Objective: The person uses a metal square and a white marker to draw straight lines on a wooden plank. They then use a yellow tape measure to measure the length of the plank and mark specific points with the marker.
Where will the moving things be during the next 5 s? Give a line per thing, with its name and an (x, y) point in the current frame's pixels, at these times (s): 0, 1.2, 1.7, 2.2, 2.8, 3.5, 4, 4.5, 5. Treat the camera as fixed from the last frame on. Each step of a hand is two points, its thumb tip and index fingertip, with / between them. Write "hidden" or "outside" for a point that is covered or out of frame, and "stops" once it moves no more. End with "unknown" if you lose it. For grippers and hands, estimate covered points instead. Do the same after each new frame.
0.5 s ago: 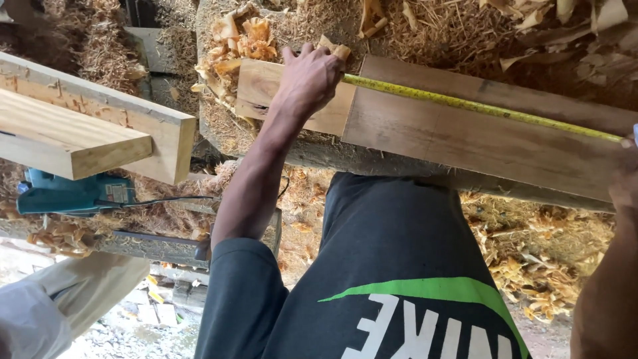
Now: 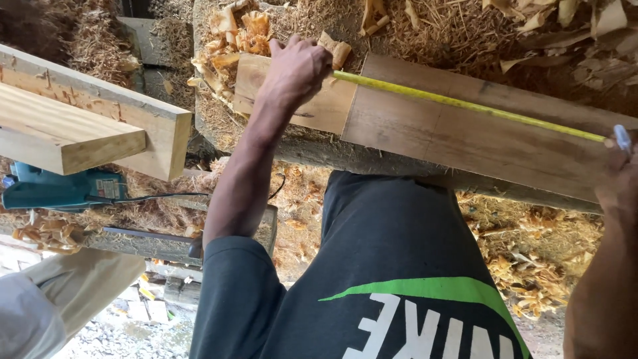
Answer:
yellow tape measure: (454, 102) (456, 116) (450, 118) (438, 114) (428, 114) (424, 116) (432, 118) (430, 119) (440, 119)
white marker pen: (622, 138) (621, 135) (600, 139) (578, 135) (562, 132) (558, 133) (616, 125) (595, 159) (614, 155)
left hand: (331, 70)/(323, 80) (334, 89)/(331, 82) (338, 92)/(334, 98) (345, 91)/(336, 96) (348, 92)/(338, 103) (341, 100)/(334, 109) (342, 92)/(336, 87) (331, 96)/(321, 103) (349, 83)/(342, 96)
right hand: (618, 140)/(616, 133) (604, 142)/(612, 145) (585, 143)/(587, 145) (569, 142)/(571, 142) (555, 138)/(558, 142) (545, 142)/(549, 142) (600, 132)/(620, 155) (570, 161)/(574, 159) (586, 153)/(589, 161)

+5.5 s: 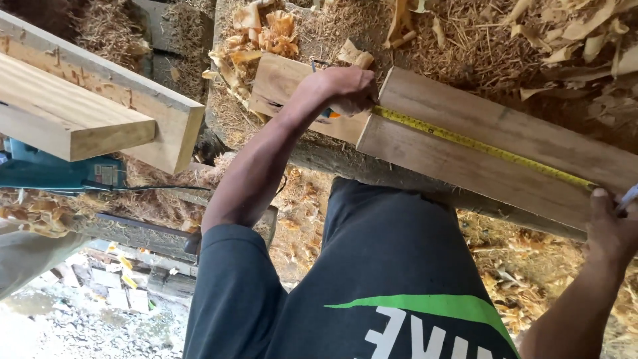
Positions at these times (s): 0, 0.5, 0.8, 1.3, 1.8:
yellow tape measure: (459, 140) (457, 145) (449, 141) (429, 138) (429, 138)
white marker pen: (628, 198) (628, 194) (637, 198) outside outside
left hand: (374, 80)/(370, 94) (360, 98)/(351, 95) (344, 105)/(340, 114) (347, 107)/(347, 115) (351, 109)/(350, 116)
right hand: (599, 191)/(604, 193) (602, 193)/(598, 190) (606, 199)/(603, 208) outside outside

